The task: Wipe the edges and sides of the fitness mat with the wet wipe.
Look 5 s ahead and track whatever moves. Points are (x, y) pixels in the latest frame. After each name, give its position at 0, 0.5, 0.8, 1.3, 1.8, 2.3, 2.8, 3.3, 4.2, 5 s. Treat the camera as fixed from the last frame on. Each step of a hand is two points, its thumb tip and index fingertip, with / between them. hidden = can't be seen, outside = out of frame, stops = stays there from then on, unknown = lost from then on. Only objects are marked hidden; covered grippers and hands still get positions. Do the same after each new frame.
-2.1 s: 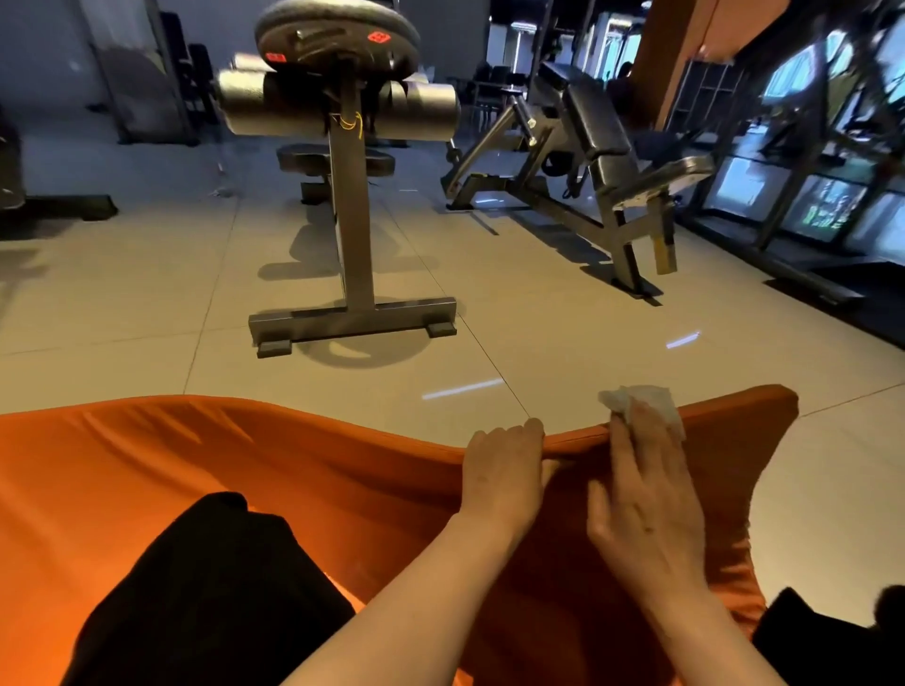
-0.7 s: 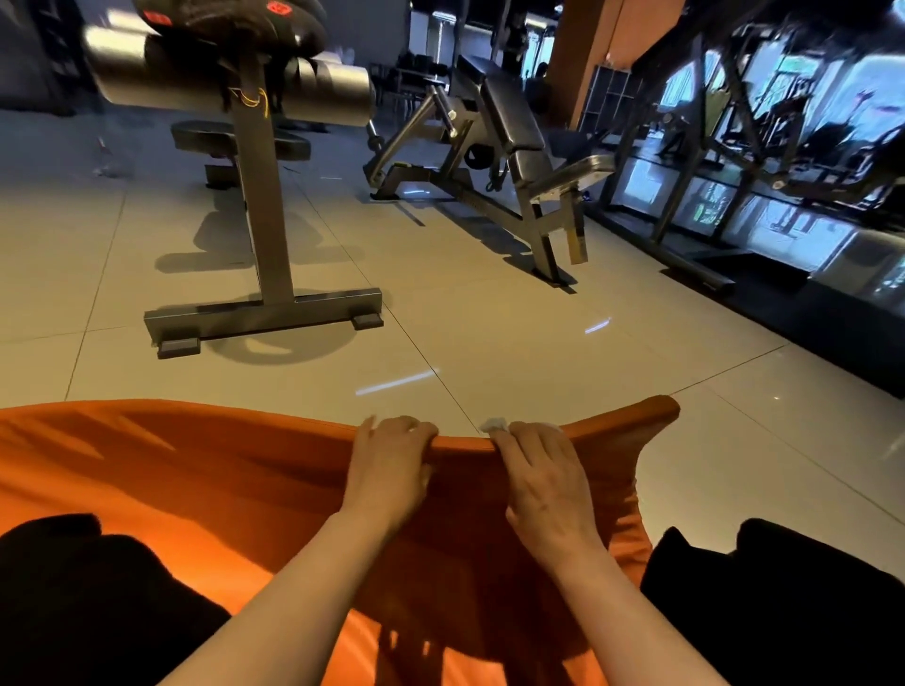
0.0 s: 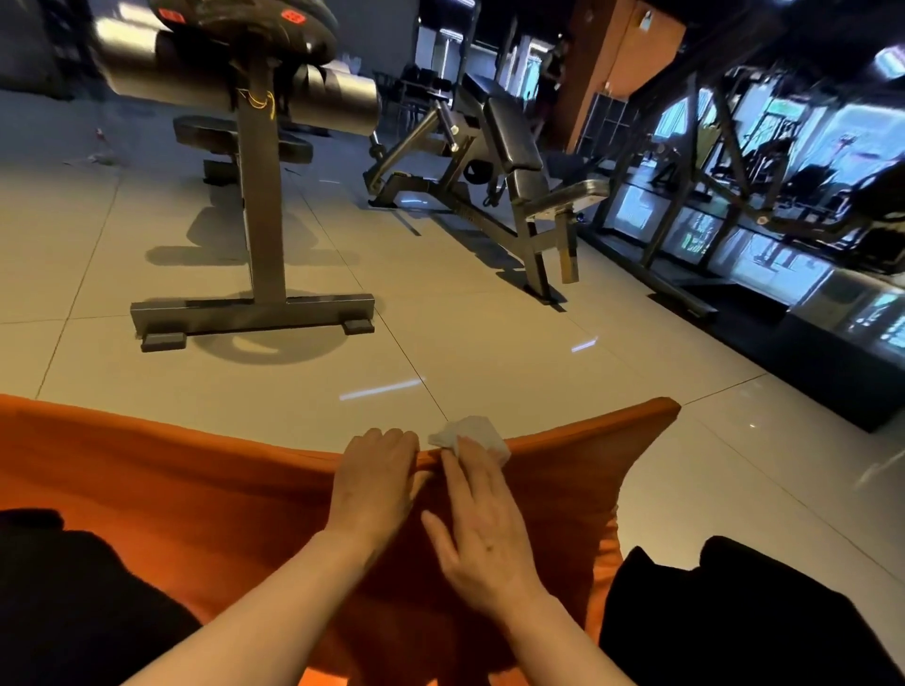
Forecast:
orange fitness mat: (233, 523) (235, 526) (243, 529) (239, 539) (222, 538) (230, 536) (179, 531) (157, 540) (158, 579) (161, 585)
white wet wipe: (472, 436) (478, 436) (522, 414) (484, 425) (447, 438) (433, 443) (440, 453) (480, 419) (471, 444) (342, 465)
left hand: (432, 480)/(413, 467) (429, 450)/(402, 440) (435, 452)/(406, 441) (428, 456)/(399, 446) (421, 462)/(393, 449) (415, 465)/(391, 452) (371, 465)/(369, 420) (346, 469)/(328, 455) (349, 496)/(331, 477) (180, 485)/(206, 470)
right hand: (431, 507)/(448, 452) (452, 501)/(457, 450) (505, 479)/(513, 420) (477, 464)/(484, 413) (459, 467)/(447, 444) (444, 490)/(426, 464) (456, 492)/(438, 466) (465, 491)/(456, 434) (491, 489)/(473, 451) (350, 527)/(344, 470)

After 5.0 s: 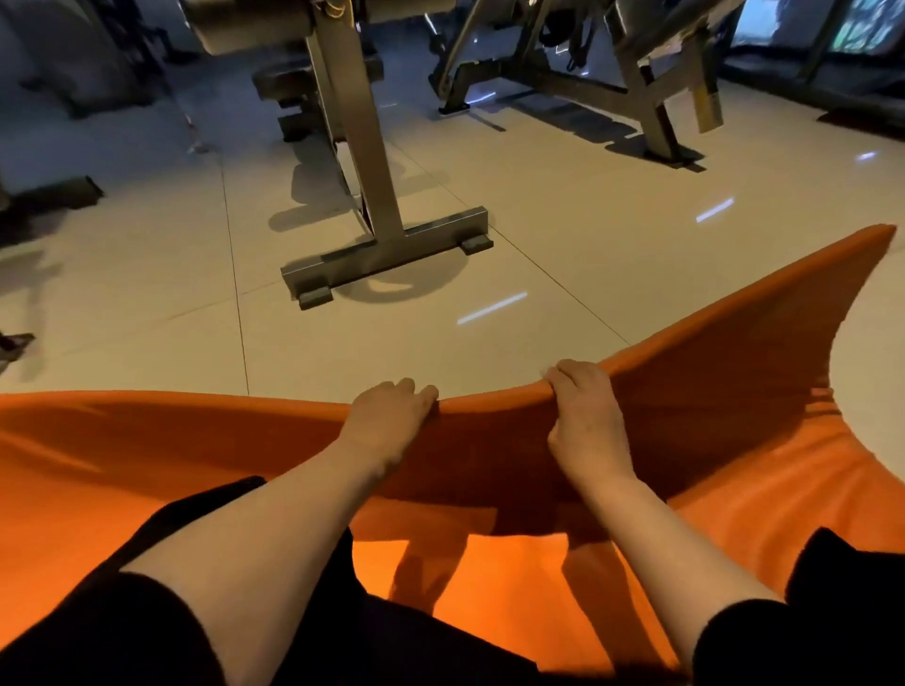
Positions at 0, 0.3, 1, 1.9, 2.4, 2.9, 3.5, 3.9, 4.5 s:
orange fitness mat: (424, 495) (433, 534) (471, 554) (381, 545) (333, 532) (304, 582) (331, 630) (329, 669) outside
white wet wipe: (550, 373) (462, 406) (515, 404) (479, 423) (458, 381) (382, 412) (361, 468) (337, 509) (331, 494)
left hand: (410, 411)/(424, 396) (437, 430)/(436, 418) (448, 436)/(460, 424) (381, 480)/(405, 421) (274, 452)/(289, 423) (317, 469)/(299, 457) (317, 514)/(296, 500) (312, 537)/(308, 522) (283, 550)/(296, 534)
right hand: (575, 431)/(553, 378) (500, 500)/(469, 418) (503, 478)/(505, 392) (476, 492)/(471, 416) (448, 457)/(449, 386) (392, 501)/(381, 416) (379, 510)/(360, 497) (343, 553)/(341, 532) (369, 592)/(333, 513)

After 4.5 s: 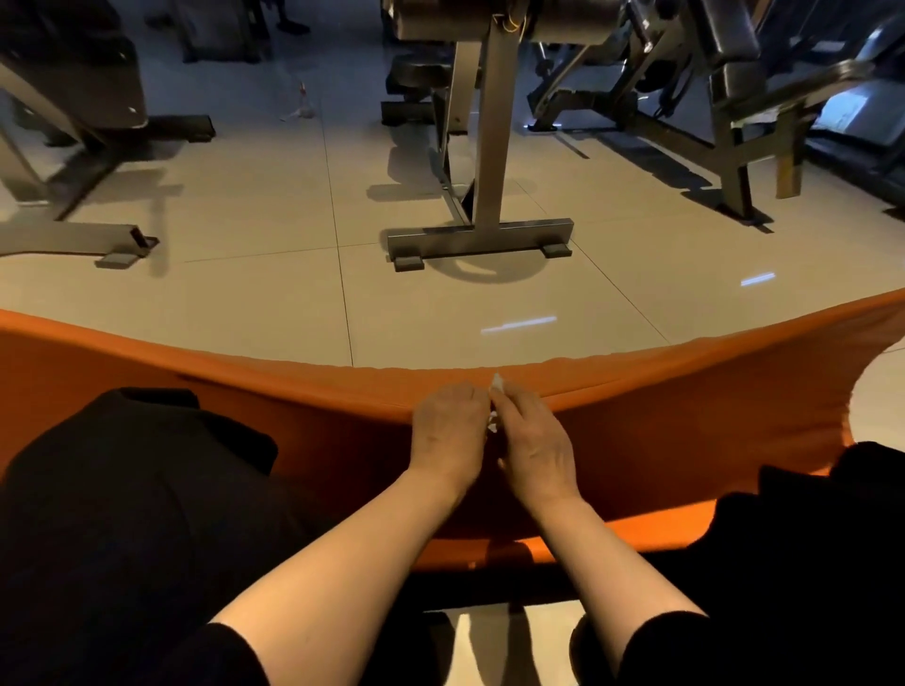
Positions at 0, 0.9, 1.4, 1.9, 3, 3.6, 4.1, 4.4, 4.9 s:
orange fitness mat: (481, 509) (390, 483) (392, 502) (405, 501) (364, 476) (328, 500) (333, 510) (315, 531) (265, 500)
white wet wipe: (496, 386) (426, 365) (418, 373) (437, 372) (445, 361) (375, 378) (378, 383) (331, 378) (344, 366)
left hand: (474, 408)/(479, 402) (379, 394)/(371, 368) (382, 400)/(375, 386) (390, 403)/(379, 388) (302, 388)/(302, 340) (290, 446)/(274, 415) (297, 456)/(279, 431) (296, 443)/(282, 426) (172, 416)/(183, 364)
right hand: (511, 463)/(499, 398) (437, 410)/(428, 365) (417, 406)/(407, 381) (450, 412)/(434, 376) (450, 400)/(437, 389) (385, 388)/(372, 387) (390, 415)/(370, 396) (330, 441)/(311, 416) (358, 407)/(339, 403)

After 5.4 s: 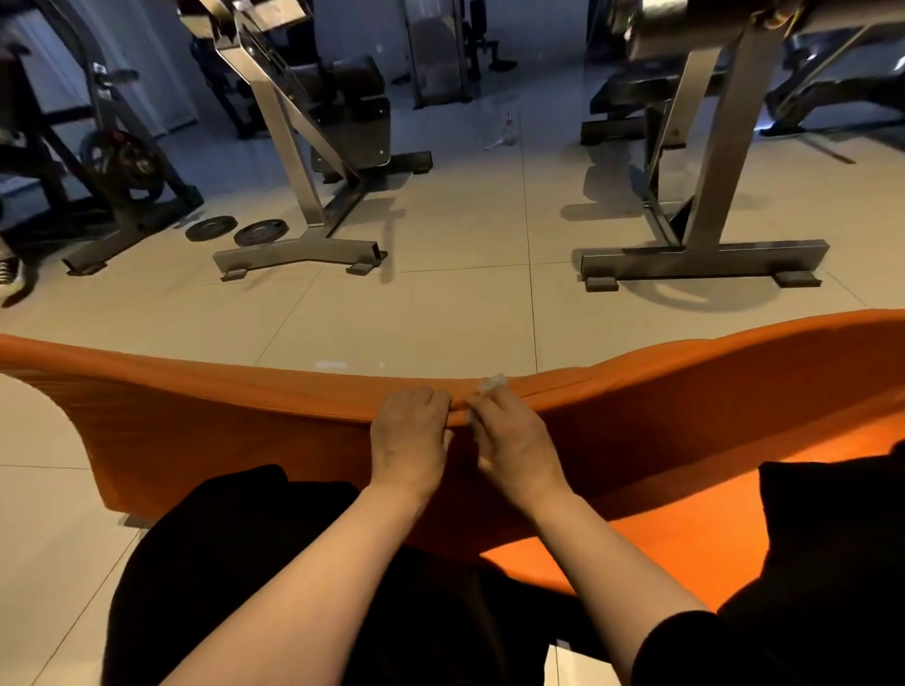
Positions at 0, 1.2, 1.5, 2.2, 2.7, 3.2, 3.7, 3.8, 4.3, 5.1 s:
orange fitness mat: (474, 509) (447, 496) (423, 487) (501, 464) (532, 439) (446, 464) (416, 474) (397, 464) (341, 482) (335, 484)
white wet wipe: (491, 386) (486, 372) (470, 384) (378, 393) (422, 364) (450, 347) (455, 336) (449, 341) (331, 372) (305, 368)
left hand: (448, 437)/(444, 417) (422, 399)/(421, 377) (348, 391)/(351, 381) (364, 412)/(357, 405) (392, 359)/(395, 358) (424, 344)/(411, 344) (392, 367)/(375, 356) (313, 357)/(326, 335) (274, 367)/(282, 348) (279, 367)/(287, 359)
right hand: (481, 425)/(472, 413) (495, 436)/(477, 424) (470, 391)/(468, 387) (384, 397)/(381, 391) (434, 370)/(420, 362) (456, 352)/(447, 342) (452, 383)/(439, 374) (453, 378)/(443, 370) (322, 381)/(327, 372) (307, 384)/(300, 375)

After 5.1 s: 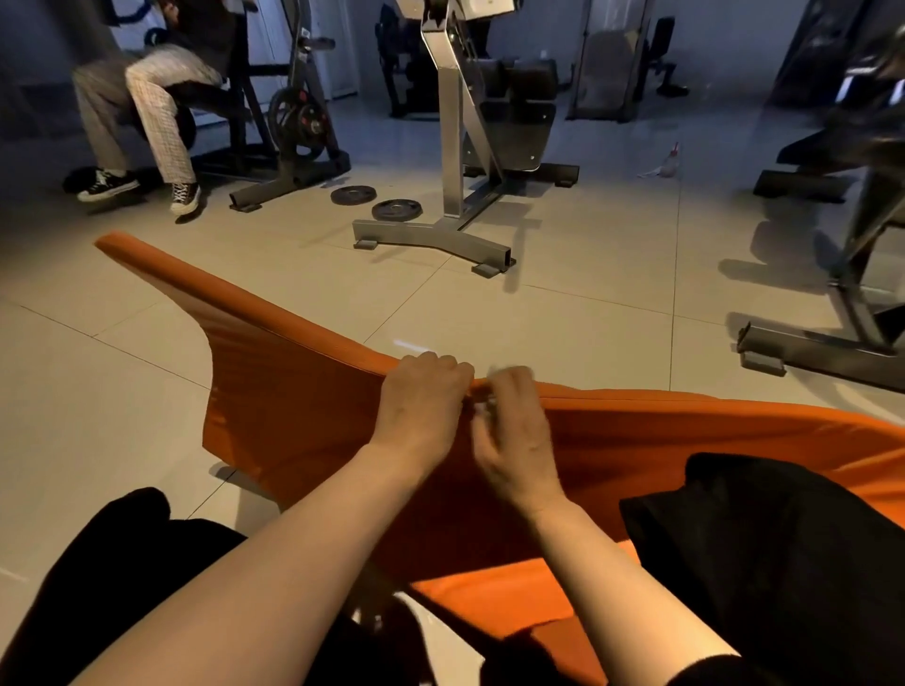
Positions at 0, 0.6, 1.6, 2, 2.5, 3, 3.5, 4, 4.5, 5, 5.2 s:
orange fitness mat: (488, 530) (507, 541) (499, 560) (486, 524) (556, 503) (571, 511) (570, 514) (562, 505) (534, 486) (522, 486) (525, 489)
white wet wipe: (489, 392) (529, 402) (507, 411) (523, 405) (444, 403) (451, 401) (444, 410) (466, 398) (450, 386) (434, 377) (414, 380)
left hand: (459, 380)/(465, 373) (477, 404)/(474, 385) (474, 415)/(479, 400) (376, 389)/(377, 366) (382, 416)/(379, 395) (410, 409)/(401, 393) (420, 416)/(409, 399) (426, 422)/(420, 404) (320, 418)/(329, 394) (341, 429)/(341, 406) (342, 430)/(340, 409)
right hand: (490, 411)/(480, 396) (525, 419)/(519, 404) (505, 435)/(482, 415) (510, 411)/(512, 384) (453, 424)/(442, 416) (460, 436)/(441, 420) (444, 442)/(424, 431) (460, 442)/(443, 428) (420, 413)/(427, 395) (413, 418)/(402, 391) (410, 423)/(389, 384)

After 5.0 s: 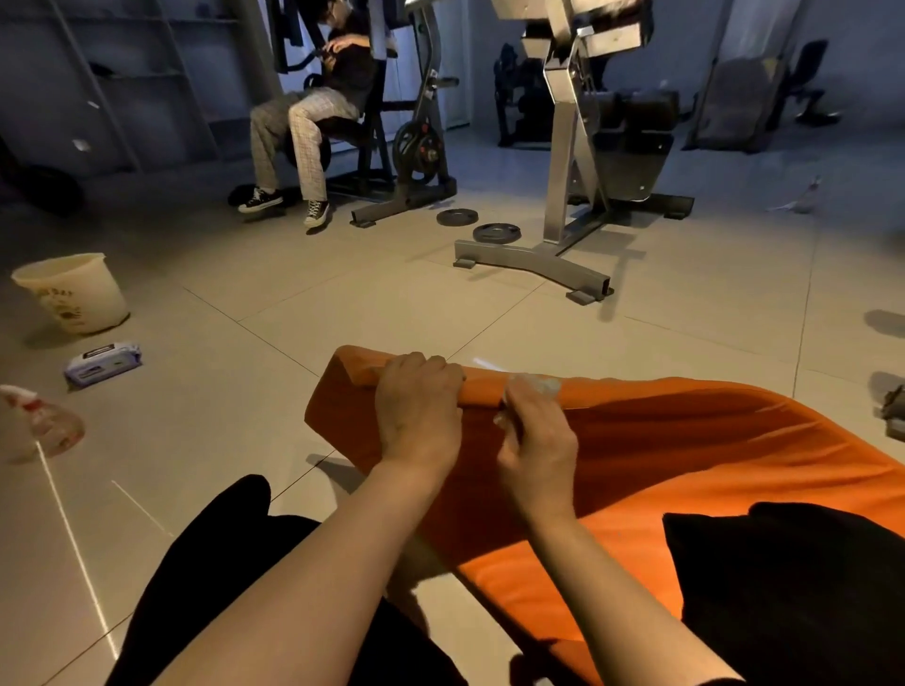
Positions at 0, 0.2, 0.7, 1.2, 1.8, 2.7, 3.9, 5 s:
orange fitness mat: (615, 502) (618, 506) (618, 493) (612, 492) (619, 483) (592, 449) (502, 420) (460, 430)
white wet wipe: (537, 386) (519, 386) (534, 377) (530, 359) (540, 347) (516, 331) (539, 264) (525, 266)
left hand: (449, 420)/(452, 399) (449, 421)/(450, 402) (455, 405)/(455, 389) (463, 369)/(467, 348) (469, 357)/(473, 337) (480, 345)/(490, 317) (441, 323)/(452, 305) (398, 341)/(388, 336)
right hand: (513, 421)/(507, 394) (511, 424)/(495, 386) (537, 434)/(513, 375) (509, 397)/(504, 382) (530, 370)/(522, 340) (504, 367)/(489, 337) (525, 299)/(519, 274) (512, 303)/(505, 282)

